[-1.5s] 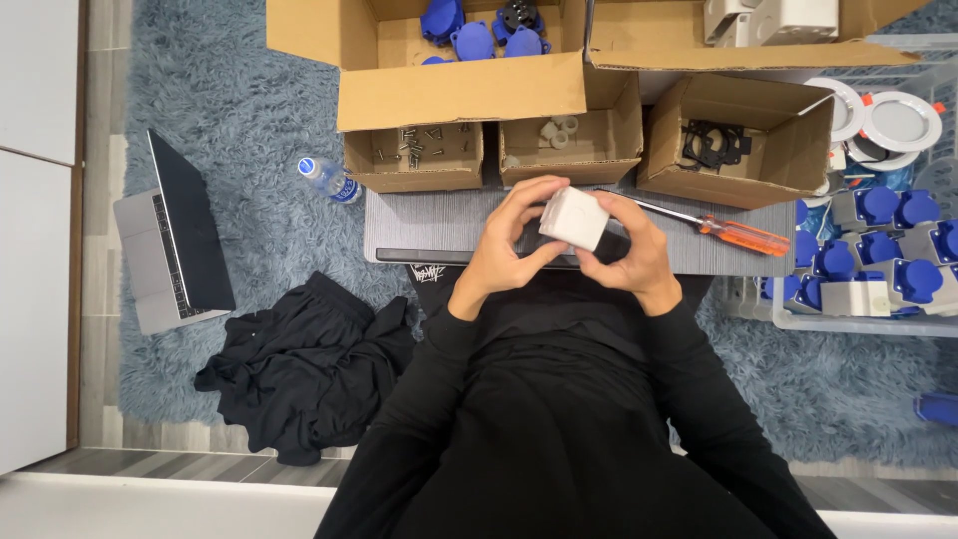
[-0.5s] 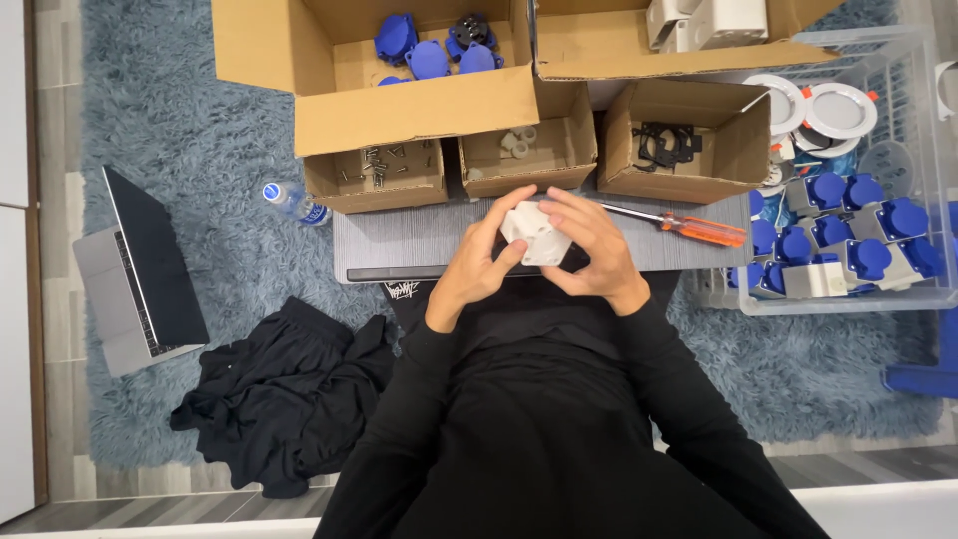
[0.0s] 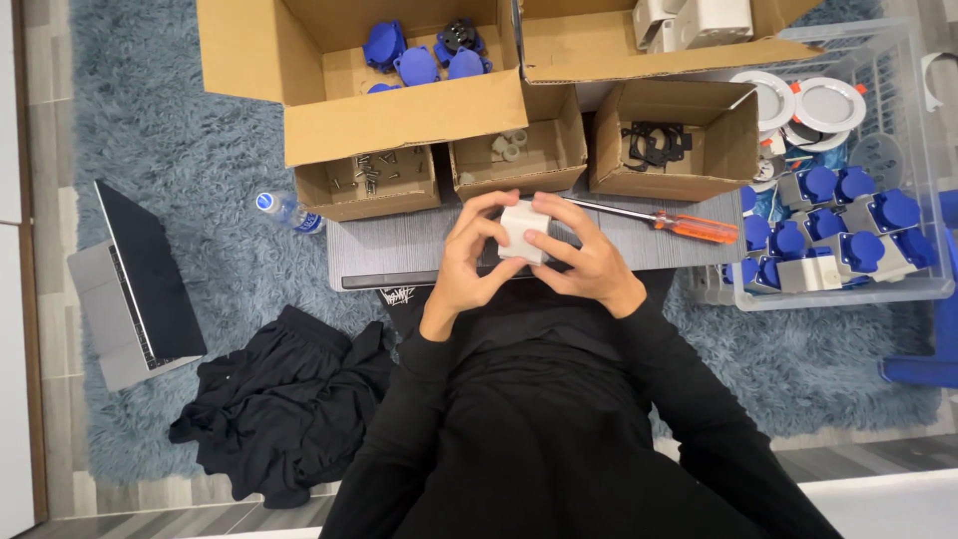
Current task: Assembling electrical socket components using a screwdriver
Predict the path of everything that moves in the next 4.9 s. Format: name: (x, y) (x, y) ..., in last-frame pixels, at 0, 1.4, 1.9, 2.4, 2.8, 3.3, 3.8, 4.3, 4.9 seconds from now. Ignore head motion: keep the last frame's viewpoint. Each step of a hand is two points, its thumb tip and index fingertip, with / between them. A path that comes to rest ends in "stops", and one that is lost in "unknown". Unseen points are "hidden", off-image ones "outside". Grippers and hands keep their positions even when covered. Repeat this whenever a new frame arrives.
white socket housing: (524, 232) (575, 34) stops
white socket with blue cap: (861, 255) (861, 255) (887, 215) (894, 213) (927, 207) (564, 238) (530, 225) (532, 223) (540, 224)
left hand: (528, 259)/(503, 247) (531, 243)/(534, 224) (550, 234)/(549, 218) (545, 233)/(543, 217) (548, 239)/(548, 223) (563, 263)/(570, 245) (526, 237)/(529, 212) (524, 226)/(524, 212) (535, 232)/(545, 219)

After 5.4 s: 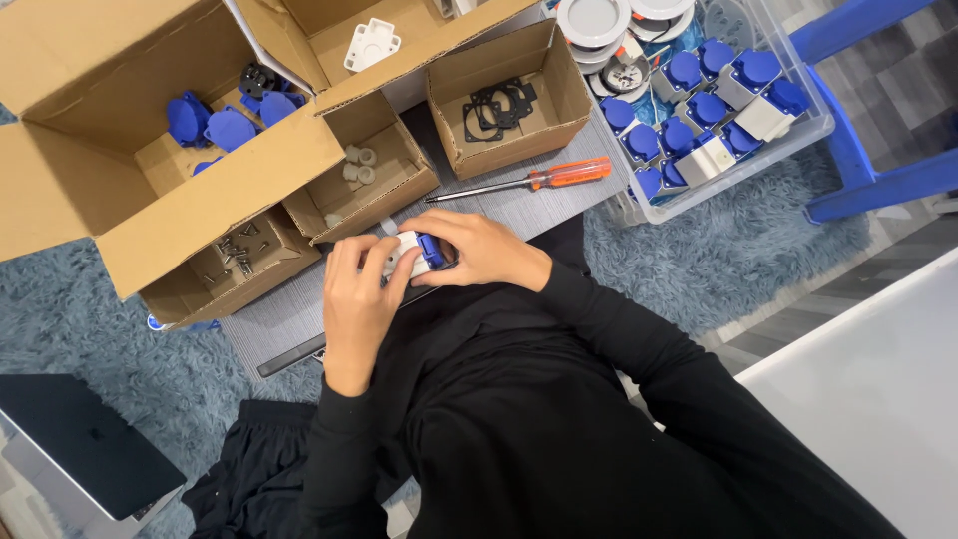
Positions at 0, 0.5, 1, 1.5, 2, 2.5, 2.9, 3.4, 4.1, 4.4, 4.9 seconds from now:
white socket with blue cap: (416, 253) (419, 253) (407, 260) (400, 260) stops
small white threaded plug: hidden hidden hidden hidden (393, 258) (354, 261) (322, 269) (314, 252) (291, 263) (286, 239) (297, 240)
left hand: (417, 248)/(395, 243) (402, 261)/(412, 252) (420, 267)/(409, 247) (410, 260)/(403, 245) (398, 266)/(399, 252) (349, 270)/(350, 254) (289, 259)/(328, 255) (301, 262)/(312, 238) (260, 258)/(306, 243) (299, 239)/(290, 241) (302, 239)/(305, 224)

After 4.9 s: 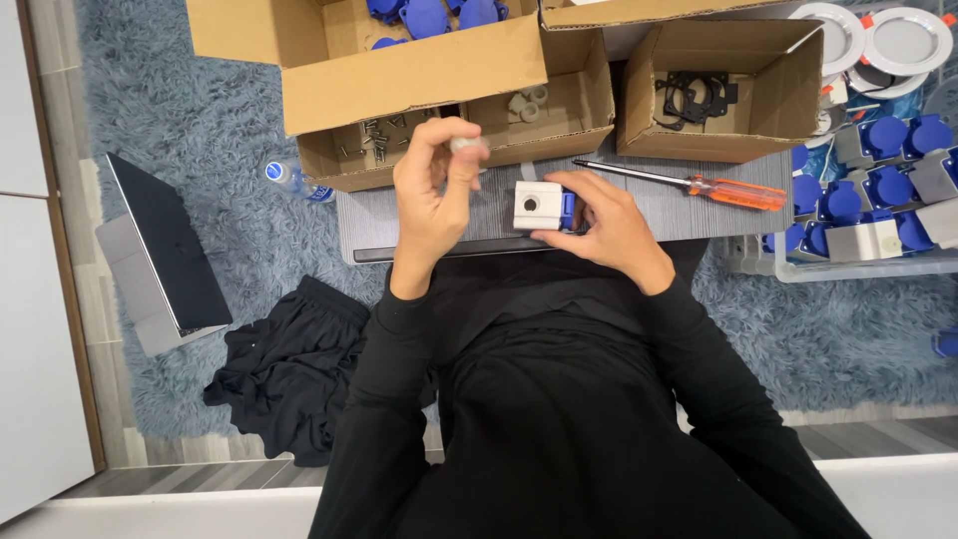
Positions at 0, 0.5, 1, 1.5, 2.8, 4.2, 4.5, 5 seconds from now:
small white threaded plug: (465, 145) (482, 138) (498, 131) (515, 124) stops
orange-handled screwdriver: (683, 183) (683, 183) (683, 183) (683, 183) (686, 214) (683, 225) stops
left hand: (473, 145)/(480, 131) (505, 146)/(514, 126) (509, 160)/(517, 135) (565, 223)/(555, 177) stops
right hand: (540, 231)/(548, 176) (540, 237)/(548, 178) (542, 237)/(550, 177) (678, 214)/(700, 182) (753, 218)/(768, 205) (737, 222)/(738, 211) (728, 244)/(749, 213) (735, 242)/(752, 218)

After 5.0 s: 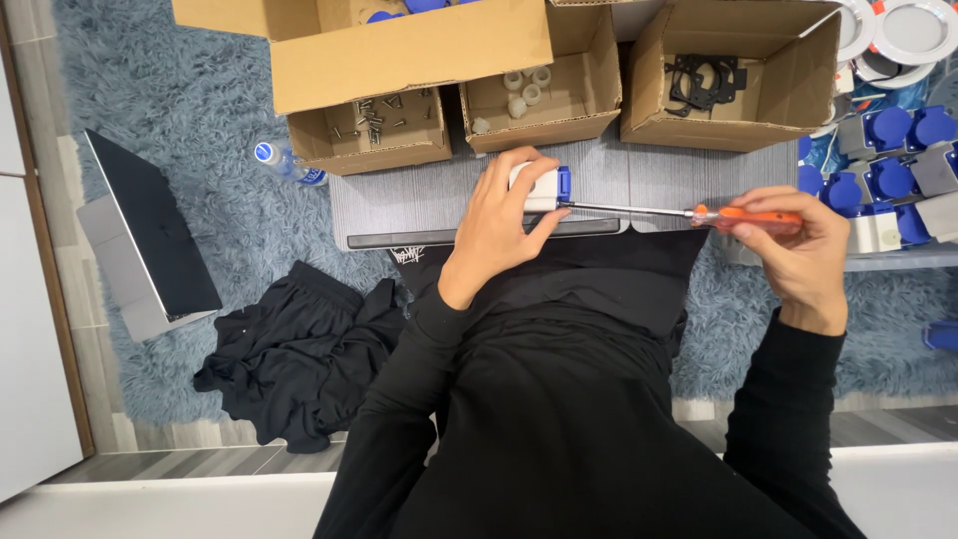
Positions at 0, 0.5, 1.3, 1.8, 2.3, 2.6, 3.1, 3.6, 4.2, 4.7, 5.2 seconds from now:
small metal screw: hidden hidden hidden hidden (564, 204) (564, 204) (565, 203) (565, 203) (563, 203) (564, 202) (492, 166)
left hand: (564, 210)/(554, 162) (563, 208)/(554, 162) (563, 209)/(553, 161) (564, 208)/(553, 159) (555, 211)/(551, 156) (556, 210)/(550, 154) (555, 210)/(550, 153) (555, 209)/(549, 154) (555, 211)/(547, 154) (558, 207)/(548, 153) (532, 192)/(537, 179)
right hand: (738, 234)/(755, 210) (733, 226)/(747, 204) (729, 238)/(746, 198) (732, 237)/(755, 206) (734, 237)/(756, 210) (748, 217)/(740, 204) (735, 231)/(746, 200) (732, 243)/(758, 210) (734, 239)/(750, 205) (743, 239)/(760, 218) (760, 234)/(776, 216)

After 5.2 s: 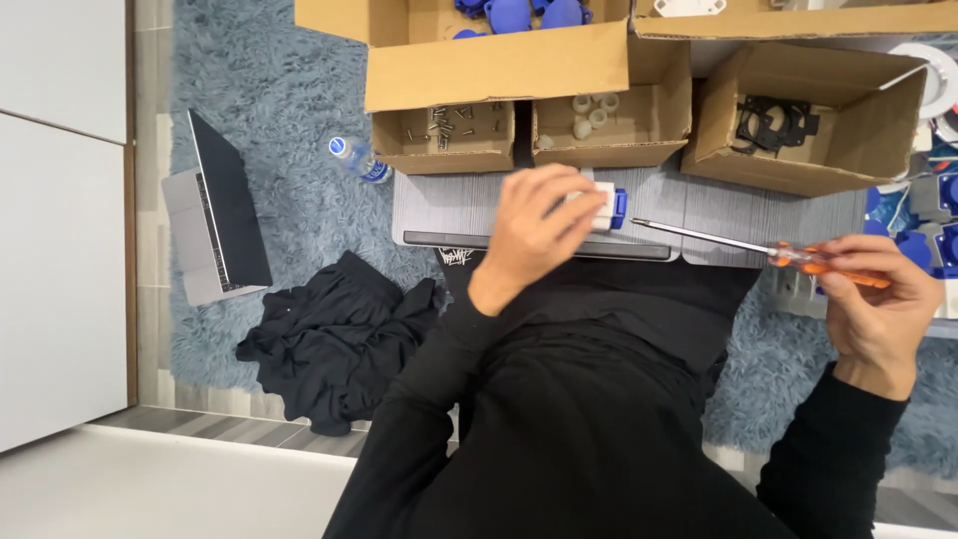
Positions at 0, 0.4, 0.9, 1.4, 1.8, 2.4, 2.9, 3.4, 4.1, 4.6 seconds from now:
orange-handled screwdriver: (760, 250) (775, 234) (781, 236) (770, 242) (755, 243) (752, 241) (747, 243) (741, 244) stops
small metal screw: (555, 178) (480, 125) hidden hidden hidden hidden hidden hidden hidden hidden
left hand: (593, 207)/(601, 194) (484, 132)/(473, 134) (618, 236)/(605, 170) (607, 234)/(613, 196) (607, 240)/(622, 187) (604, 244)/(625, 194) stops
right hand: (821, 279)/(840, 263) (840, 272)/(859, 250) (876, 250)/(892, 244) (862, 253)/(877, 248) (842, 251)/(861, 244) (838, 246)/(850, 240) (832, 243)/(827, 241) (799, 270)/(819, 250) (791, 269)/(808, 251) (803, 253)/(805, 242)

